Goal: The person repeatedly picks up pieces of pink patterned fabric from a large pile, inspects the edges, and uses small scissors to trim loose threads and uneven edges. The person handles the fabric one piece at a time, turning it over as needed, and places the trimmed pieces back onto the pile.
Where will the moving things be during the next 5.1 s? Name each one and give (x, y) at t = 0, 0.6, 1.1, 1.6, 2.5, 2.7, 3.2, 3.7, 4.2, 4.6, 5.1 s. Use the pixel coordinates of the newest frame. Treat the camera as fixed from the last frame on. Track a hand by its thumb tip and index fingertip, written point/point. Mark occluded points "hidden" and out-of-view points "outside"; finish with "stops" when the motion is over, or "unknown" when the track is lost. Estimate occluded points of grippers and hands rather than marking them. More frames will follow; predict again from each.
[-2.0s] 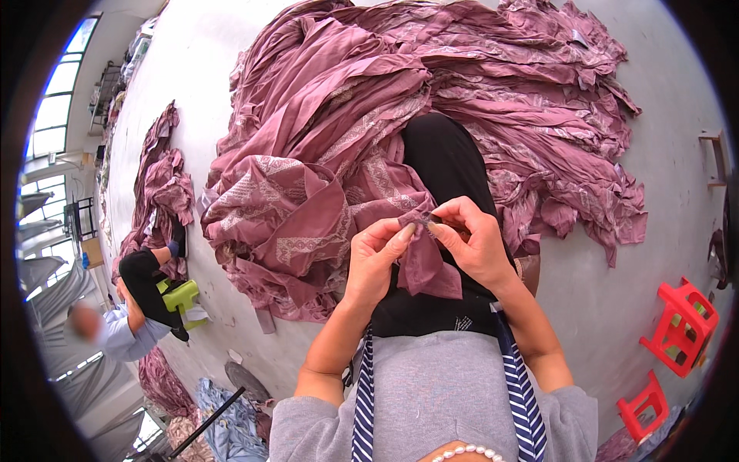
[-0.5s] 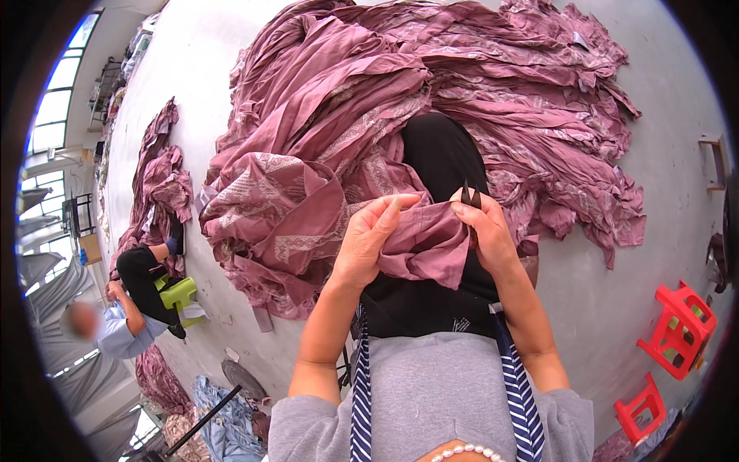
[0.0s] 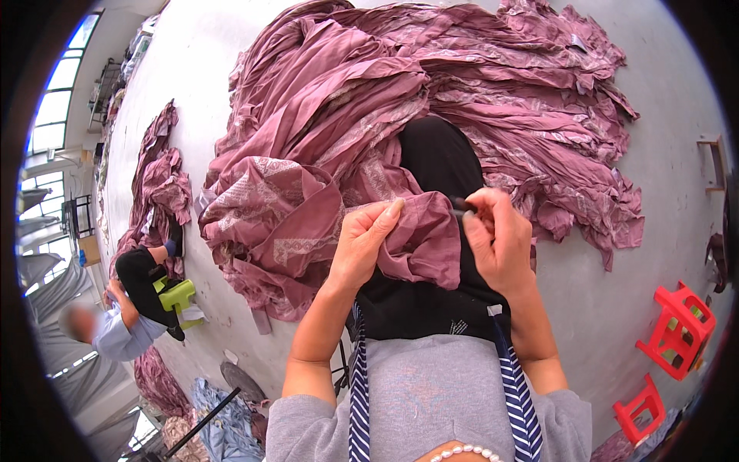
small black thread scissors: (463, 206) (439, 221) (459, 205) hidden hidden (570, 206) (551, 249) (525, 190) (534, 212) (538, 207) (546, 198)
pink patterned fabric piece: (375, 199) (376, 195) (373, 196) (357, 165) (301, 135) (297, 138) (305, 130) (300, 132) (313, 130) (261, 201) (261, 201)
pink patterned fabric piece: (554, 184) (554, 184) (554, 184) (554, 184) (554, 184) (554, 184) (554, 184) (554, 184) (554, 184) (609, 177) (515, 209)
left hand: (395, 204)/(413, 214) (404, 210)/(418, 218) (383, 203)/(394, 218) (318, 199)/(281, 171) (240, 160)/(232, 143) (242, 161)/(234, 144) (246, 164)/(240, 145) (243, 166)/(234, 147) (259, 171)/(247, 141) (288, 170)/(276, 141) (500, 277)/(507, 244)
right hand: (457, 216)/(472, 204) (432, 231)/(450, 216) (455, 213)/(469, 200) (530, 168)/(524, 171) (495, 227)/(511, 224) (551, 203)/(552, 204) (548, 249)/(551, 245) (531, 199)/(531, 182) (533, 215)/(535, 205) (547, 209)/(549, 210) (431, 290)/(447, 292)

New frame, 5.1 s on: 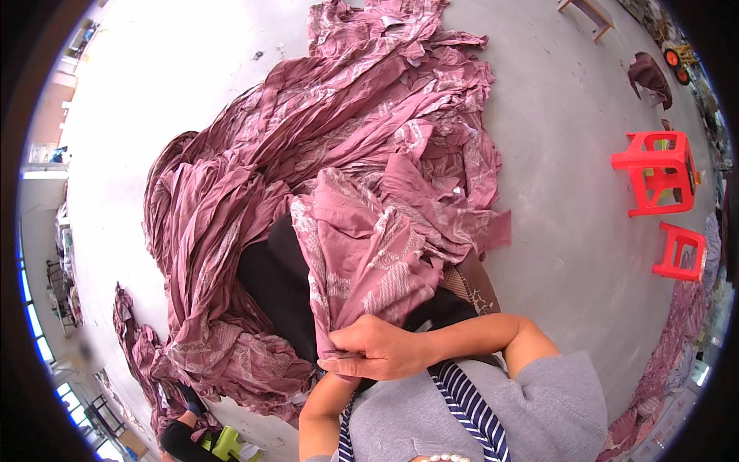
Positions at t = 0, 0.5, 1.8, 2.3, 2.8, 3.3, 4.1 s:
small black thread scissors: (420, 200) (395, 199) hidden (359, 252) (358, 248) (375, 234) (346, 292)
pink patterned fabric piece: (375, 248) (305, 287) (302, 272) (305, 270) (299, 276) (299, 278) (296, 283)
left hand: (419, 297)/(409, 265) (250, 338)/(250, 330) (339, 302)/(330, 284) (339, 293)/(332, 286) (354, 288)/(335, 271) (341, 295)/(342, 280) (336, 300)/(340, 289)
right hand: (328, 367)/(350, 356) (378, 201)/(361, 204) (347, 326)/(340, 323) (348, 265)/(352, 250) (340, 264)/(349, 268) (352, 247)/(359, 249) (347, 296)/(350, 281)

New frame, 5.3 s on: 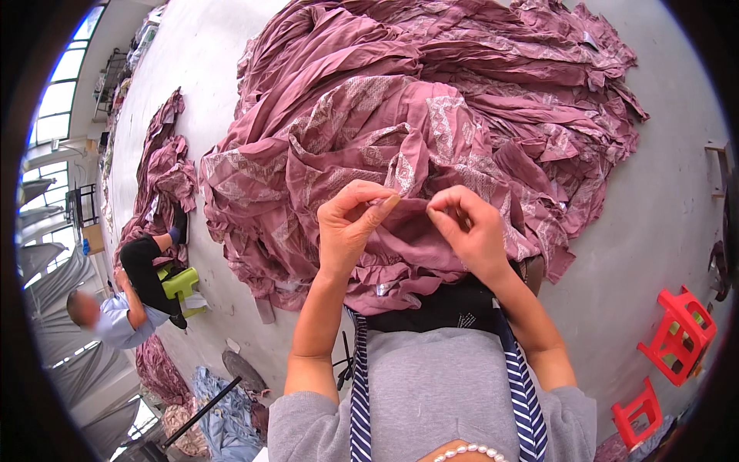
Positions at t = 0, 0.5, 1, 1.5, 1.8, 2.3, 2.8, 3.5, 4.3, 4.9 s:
small black thread scissors: (462, 217) (432, 235) (393, 286) (404, 305) (430, 293) (470, 194) (456, 226) (462, 194) (472, 212) (479, 224)
pink patterned fabric piece: (387, 179) (386, 179) (379, 192) (379, 190) (379, 190) (387, 187) stops
left hand: (391, 203)/(390, 192) (379, 231)/(371, 215) (358, 257)/(322, 202) (352, 232)/(343, 213) (353, 217)/(333, 218) (374, 236)/(388, 210) (396, 228)/(394, 216) (383, 219)/(379, 212) (387, 222)/(384, 213) (366, 215)/(356, 205)
right hand: (433, 216)/(437, 210) (403, 250)/(407, 247) (379, 274)/(381, 269) (389, 291)/(392, 284) (414, 268)/(420, 264) (447, 208)/(448, 212) (422, 243)/(422, 197) (443, 196)/(452, 185) (433, 215)/(440, 203) (455, 218)/(461, 213)

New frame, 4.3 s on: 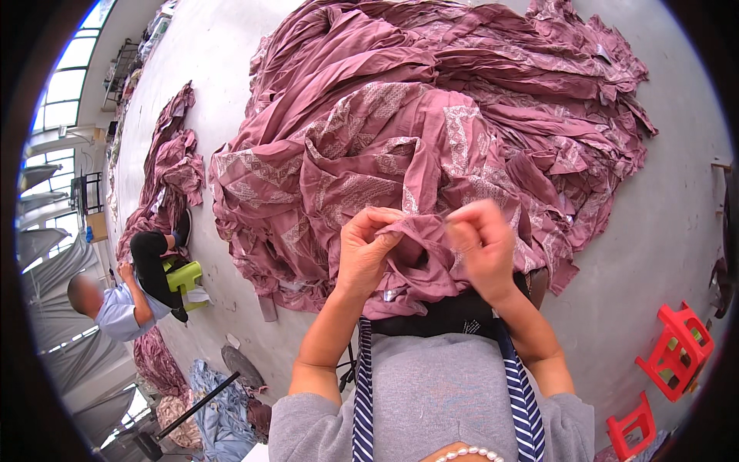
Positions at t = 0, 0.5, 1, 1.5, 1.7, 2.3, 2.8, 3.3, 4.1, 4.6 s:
small black thread scissors: (483, 225) (489, 237) (487, 197) (500, 193) (498, 193) (464, 217) (463, 222) hidden hidden hidden
pink patterned fabric piece: (401, 191) (399, 193) (402, 193) (403, 191) (402, 189) (405, 187) (403, 189) (475, 159) (454, 133) (395, 192)
left hand: (399, 231)/(397, 222) (378, 222)/(369, 212) (380, 229)/(381, 217) (407, 220)/(420, 213) (411, 210)/(424, 210) (420, 212)/(433, 213) (418, 212)/(431, 216) (408, 193)/(401, 162) (302, 107)/(299, 98) (189, 186)/(171, 182)
right hand: (446, 226)/(452, 215) (466, 230)/(472, 225) (470, 200)/(472, 207) (481, 192)/(482, 197) (487, 196)/(498, 187) (463, 227)/(474, 207) (456, 231)/(470, 212) (453, 216)/(456, 202) (500, 180)/(499, 169) (525, 212)/(525, 209)

